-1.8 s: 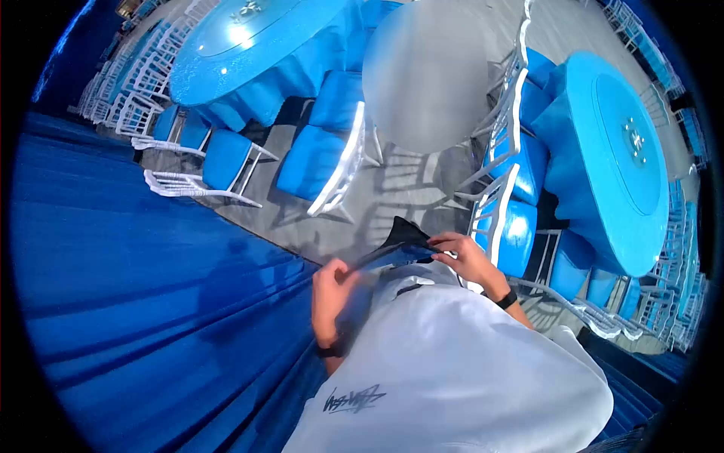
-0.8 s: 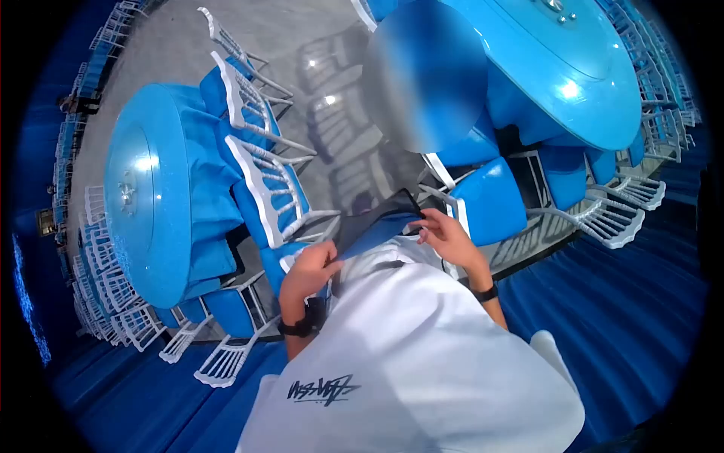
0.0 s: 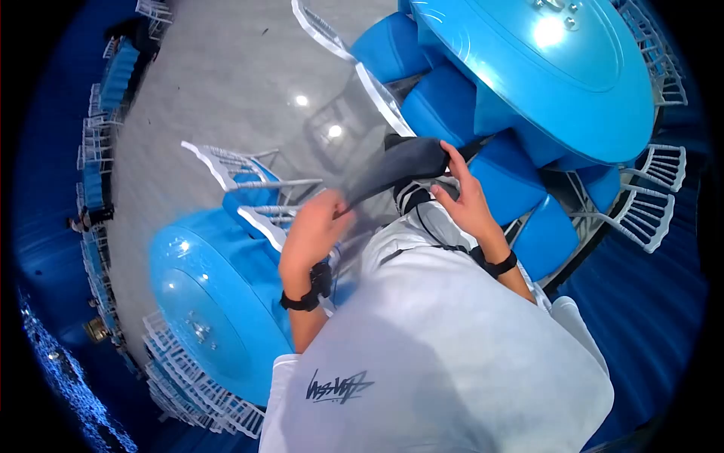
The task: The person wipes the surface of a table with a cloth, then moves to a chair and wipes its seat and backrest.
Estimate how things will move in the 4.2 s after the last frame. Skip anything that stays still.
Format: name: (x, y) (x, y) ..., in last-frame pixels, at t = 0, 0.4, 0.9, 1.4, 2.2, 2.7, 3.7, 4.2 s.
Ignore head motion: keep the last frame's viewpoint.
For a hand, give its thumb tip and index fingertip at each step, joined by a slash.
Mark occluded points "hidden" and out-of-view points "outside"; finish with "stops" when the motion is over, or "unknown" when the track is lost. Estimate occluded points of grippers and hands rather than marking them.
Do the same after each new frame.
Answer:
dark grey and blue cloth: (396, 168) (359, 112) (369, 72) (457, 86) (403, 102) stops
left hand: (350, 216)/(338, 209) (326, 133)/(317, 127) (339, 62)/(338, 57) (390, 44)/(401, 37) (397, 82)/(378, 89) (390, 83)/(384, 82) (385, 86)/(384, 84) (384, 89)/(383, 85)
right hand: (435, 188)/(444, 143) (372, 129)/(389, 92) (388, 90)/(389, 84) (466, 103)/(487, 108) (396, 109)/(403, 112) stops

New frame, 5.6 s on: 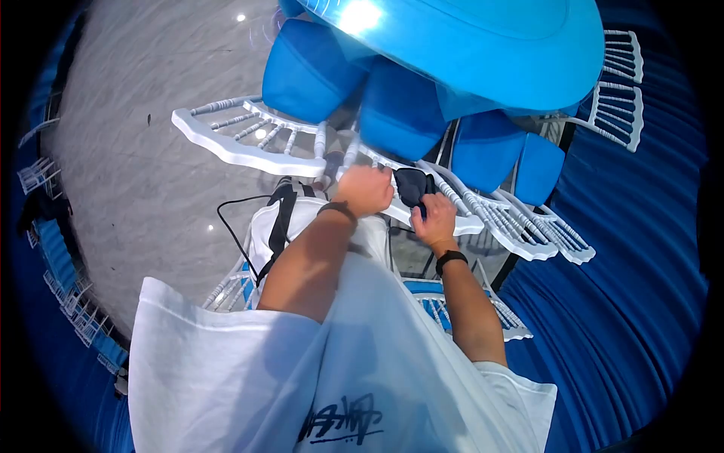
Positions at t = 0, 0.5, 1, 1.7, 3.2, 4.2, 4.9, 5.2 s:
dark grey and blue cloth: (413, 187) (411, 183) (414, 186) (415, 184) (390, 220) (393, 135) (427, 146) (434, 133)
white chair with blue seat: (396, 159) (396, 159) (396, 159) (396, 159) (382, 180) stops
left hand: (388, 187)/(380, 181) (388, 187)/(380, 181) (388, 187)/(380, 180) (388, 186)/(380, 181) (366, 234)/(363, 224) (342, 243)/(341, 239) stops
right hand: (416, 210)/(423, 205) (416, 209)/(423, 204) (418, 209)/(424, 205) (419, 209)/(426, 187) (389, 245)/(397, 235) (388, 153)/(385, 140) (430, 152)/(428, 148) (424, 122)/(422, 119)

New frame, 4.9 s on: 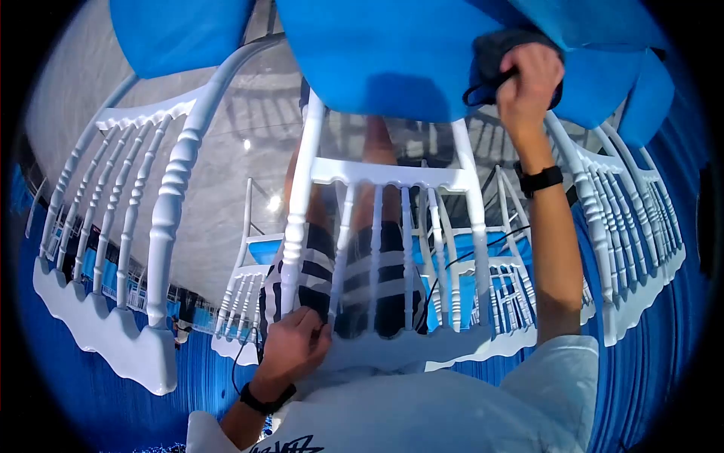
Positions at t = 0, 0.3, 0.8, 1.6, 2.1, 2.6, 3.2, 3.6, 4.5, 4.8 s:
dark grey and blue cloth: (503, 59) (536, 35) (408, 38) (412, 3) (429, 45) (501, 64) outside (457, 17) (405, 75) (320, 70)
left hand: (324, 330)/(318, 330) (324, 329)/(317, 328) (362, 301)/(358, 271) (432, 112)/(426, 73) (390, 33)/outside (360, 69)/(304, 41) (362, 59)/(306, 39) (364, 60)/(308, 41) (286, 56)/(297, 42) (251, 85)/(290, 66)
right hand: (511, 74)/(507, 65) outside (379, 85)/(362, 67) (369, 51)/(362, 30) (387, 91)/(389, 57) (564, 61)/(541, 53) (452, 4)/outside outside (349, 133)/(335, 124) (322, 50)/(293, 40)

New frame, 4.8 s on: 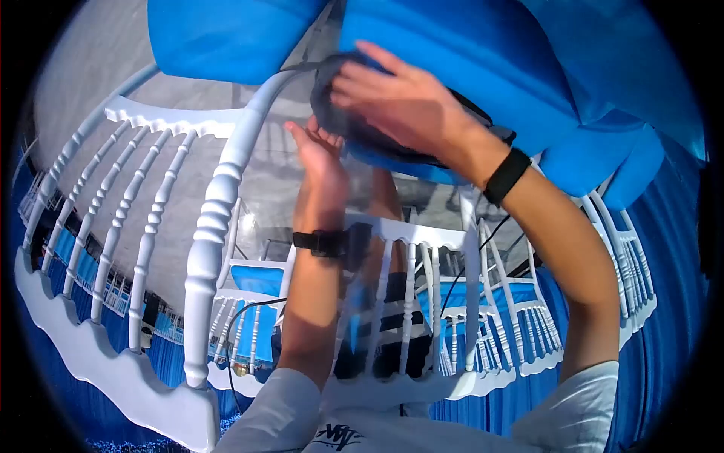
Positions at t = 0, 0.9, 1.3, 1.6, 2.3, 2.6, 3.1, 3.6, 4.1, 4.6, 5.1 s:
dark grey and blue cloth: (368, 127) (506, 88) (486, 122) (484, 129) (430, 178) (450, 171) (462, 60) (336, 36) (356, 141) (442, 136) (534, 94)
left hand: (286, 119)/(325, 106) (306, 109)/(342, 104) (312, 106)/(344, 102) (314, 109)/(343, 103) (322, 106)/(345, 105) (327, 105)/(346, 105) (319, 105)/(344, 104) (298, 113)/(335, 104) (326, 115)/(317, 111) (462, 161)/(434, 114) (488, 163)/(493, 118)
right hand: (373, 107)/(348, 88) (566, 98)/(569, 78) (524, 148)/(553, 133) (509, 164)/(539, 142) (442, 182)/(440, 187) (500, 147)/(492, 140) (471, 15)/outside (356, 92)/(341, 60) (396, 190)/(374, 171) (468, 171)/(461, 160) (577, 100)/(592, 76)

